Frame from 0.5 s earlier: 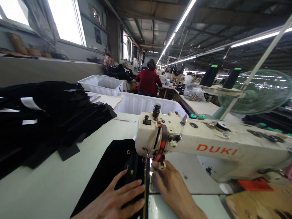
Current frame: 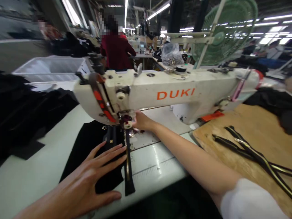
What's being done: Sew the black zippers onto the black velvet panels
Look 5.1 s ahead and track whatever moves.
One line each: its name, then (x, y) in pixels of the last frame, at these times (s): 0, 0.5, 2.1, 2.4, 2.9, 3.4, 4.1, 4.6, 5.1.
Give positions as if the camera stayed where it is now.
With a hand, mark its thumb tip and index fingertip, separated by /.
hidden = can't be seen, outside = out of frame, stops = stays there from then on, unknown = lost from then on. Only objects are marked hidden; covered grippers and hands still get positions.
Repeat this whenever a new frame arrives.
black velvet panel with gold ring: (93, 152) (98, 154) (82, 160) (82, 159) (85, 145) (88, 134) (91, 127) (97, 128) (122, 131)
black zipper with gold teeth: (128, 158) (129, 155) (128, 156) (127, 160) (124, 151) (124, 142) (125, 136) (124, 137) (122, 140)
left hand: (117, 189)/(129, 157) (119, 186)/(130, 158) (117, 205)/(130, 161) (113, 202)/(128, 160) (113, 184)/(126, 149) (117, 161)/(125, 139) (116, 154)/(123, 133) (108, 133)/(113, 119) (29, 118)/(24, 113)

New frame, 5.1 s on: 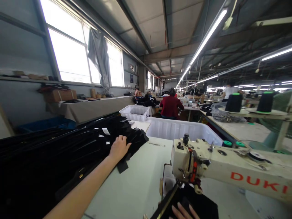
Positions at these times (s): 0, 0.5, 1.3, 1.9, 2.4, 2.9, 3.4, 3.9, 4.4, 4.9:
black velvet panel with gold ring: (181, 188) (209, 211) outside outside outside outside outside outside outside outside
black zipper with gold teeth: (179, 200) (177, 203) outside (182, 213) (183, 210) (181, 211) outside (185, 218) stops
black velvet panel with strap: hidden (105, 164) (155, 210) (157, 199) (157, 201) (158, 204) stops
left hand: (133, 148)/(132, 143) (127, 145)/(125, 146) outside/(184, 205) (176, 217)/(178, 192) unknown

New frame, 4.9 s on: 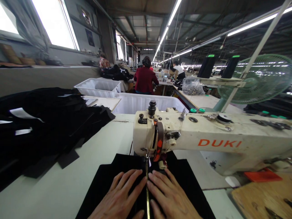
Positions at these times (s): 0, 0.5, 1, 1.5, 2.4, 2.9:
black velvet panel with gold ring: (177, 189) (178, 189) (178, 188) (178, 183) (184, 199) (191, 216)
black zipper with gold teeth: (147, 191) (148, 191) (148, 191) (149, 186) (151, 199) (152, 198)
black velvet panel with strap: (116, 191) (116, 190) (116, 191) (119, 185) (115, 204) (108, 217)
left hand: (136, 203)/(147, 180) (134, 202)/(148, 180) (136, 206)/(148, 180) (137, 199)/(149, 173) (143, 213)/(148, 179) outside
right hand: (151, 198)/(145, 183) (153, 197)/(146, 183) (152, 197)/(145, 183) (152, 189)/(146, 175) (155, 197)/(147, 179) outside

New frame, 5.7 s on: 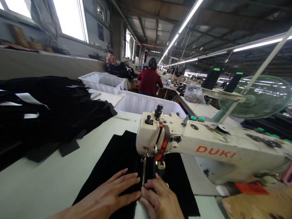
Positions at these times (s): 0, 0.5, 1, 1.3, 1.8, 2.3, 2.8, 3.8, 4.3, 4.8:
black velvet panel with gold ring: (172, 182) (171, 171) (172, 170) (172, 169) (171, 169) (172, 165) (170, 162) (171, 167) (172, 165) (172, 163)
black zipper with gold teeth: (144, 172) (144, 163) (143, 165) (143, 165) (143, 166) (143, 163) (145, 163) (142, 165) (143, 164) (144, 160)
black velvet panel with strap: (115, 170) (117, 157) (119, 155) (119, 154) (119, 151) (119, 151) (120, 153) (119, 151) (118, 151) (120, 146)
left hand: outside/(144, 195) (131, 193)/(145, 172) (135, 173)/(143, 169) (135, 178)/(144, 174) (130, 179)/(144, 169) (133, 179)/(144, 170) (132, 179)/(143, 172) (138, 167)/(143, 167) (133, 173)/(145, 171) (133, 170)/(146, 165)
right hand: (143, 193)/(140, 193) (146, 175)/(141, 173) (144, 170)/(143, 169) (145, 171)/(142, 170) (148, 169)/(148, 158) (149, 163)/(148, 158) (151, 155)/(150, 158) (145, 168)/(145, 171) (144, 171)/(144, 168) (146, 168)/(144, 166)

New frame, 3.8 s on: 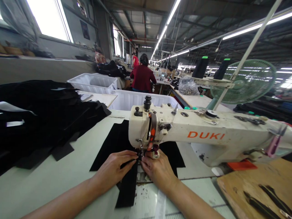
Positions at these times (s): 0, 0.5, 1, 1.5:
left hand: (135, 161)/(140, 160) (131, 167)/(142, 163) stops

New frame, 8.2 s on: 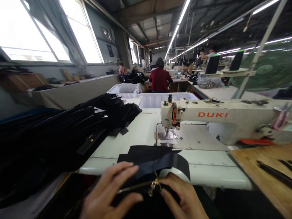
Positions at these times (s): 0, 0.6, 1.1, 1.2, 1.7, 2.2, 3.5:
black velvet panel with gold ring: (153, 207) (159, 213) (162, 208) (162, 208) (164, 202) (166, 195) (169, 163)
black zipper with gold teeth: (141, 185) (152, 189) (146, 192) (144, 194) (142, 195) (143, 192) (163, 170)
black velvet panel with strap: (148, 162) (146, 167) (150, 169) (149, 171) (144, 174) (151, 177) (155, 158)
left hand: (145, 198)/(142, 178) (155, 192)/(158, 179) (154, 190)/(156, 188) (154, 189)/(155, 189) (152, 186)/(152, 193) (152, 186)/(152, 192) (164, 177)/(162, 167)
right hand: (163, 191)/(153, 187) (160, 195)/(151, 193) (173, 186)/(173, 187) (174, 183)/(175, 187) (171, 176)/(173, 178) (167, 174)/(167, 172) (162, 178)/(161, 171)

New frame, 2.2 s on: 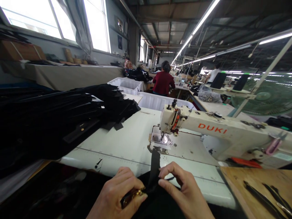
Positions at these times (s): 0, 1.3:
black velvet panel with gold ring: (156, 204) (164, 169)
black zipper with gold teeth: (131, 196) (157, 176)
black velvet panel with strap: (142, 181) (151, 161)
left hand: (142, 191)/(141, 197) (156, 184)/(157, 173)
right hand: (160, 180)/(160, 179) (155, 185)/(155, 176)

